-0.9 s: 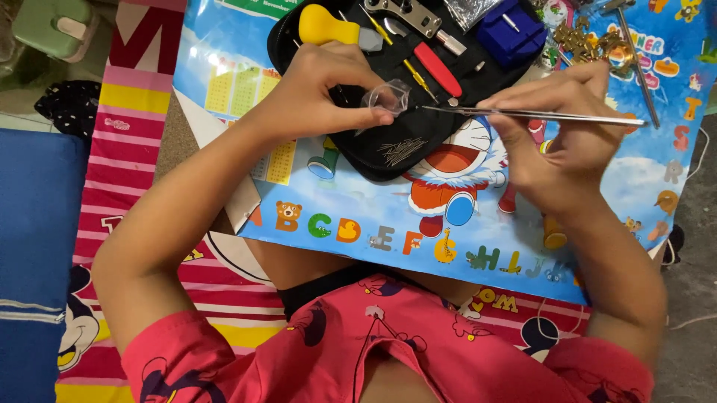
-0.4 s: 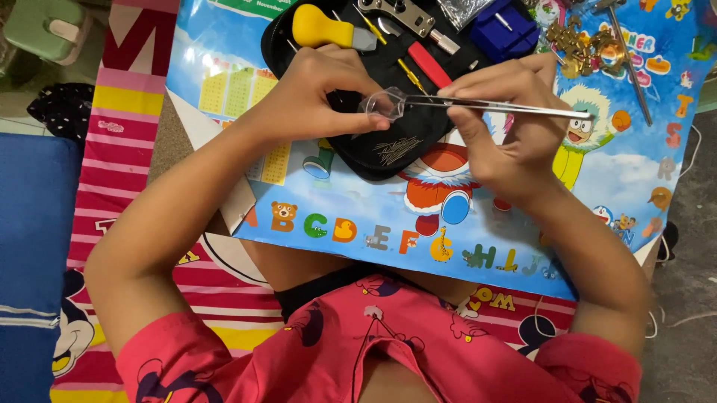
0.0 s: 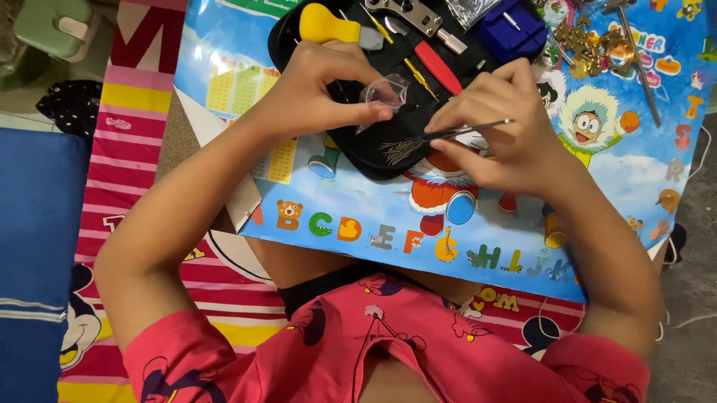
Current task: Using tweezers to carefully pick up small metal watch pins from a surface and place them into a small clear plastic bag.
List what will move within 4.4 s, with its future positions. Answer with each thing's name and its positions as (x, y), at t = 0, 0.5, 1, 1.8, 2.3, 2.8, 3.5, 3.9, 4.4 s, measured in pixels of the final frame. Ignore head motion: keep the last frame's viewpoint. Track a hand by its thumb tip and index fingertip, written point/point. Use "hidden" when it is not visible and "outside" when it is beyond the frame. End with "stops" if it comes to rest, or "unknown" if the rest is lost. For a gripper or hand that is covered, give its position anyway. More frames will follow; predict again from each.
long metal tweezers: (466, 129) (471, 124) (477, 116) (525, 95) (504, 25) (491, 58) (501, 81) (469, 87) (421, 100)
right hand: (438, 140)/(437, 134) (437, 140)/(438, 134) (441, 137)/(445, 131) (462, 110)/(486, 101) (431, 39)/(458, 36) (426, 73)/(441, 72) (452, 104)/(456, 102) (437, 101)/(440, 99) (438, 104)/(423, 98)

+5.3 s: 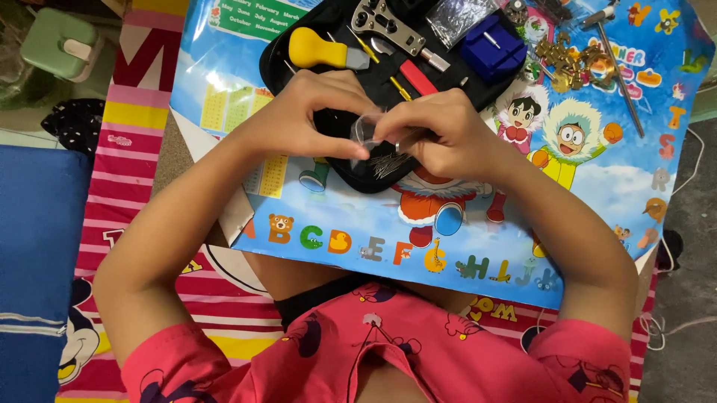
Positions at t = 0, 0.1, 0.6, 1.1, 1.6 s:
long metal tweezers: (403, 142) (401, 143) (449, 95) (433, 96) (468, 118)
small clear plastic bag: (365, 132) (364, 131) (366, 120) stops
left hand: (364, 159)/(377, 126) (366, 155)/(376, 126) (367, 142)/(374, 117) (369, 138)/(373, 117) (369, 137)/(373, 115)
right hand: (406, 142)/(385, 139) (399, 138)/(384, 135) (422, 104)/(406, 114) (400, 108)/(392, 101) (424, 120)/(429, 118)

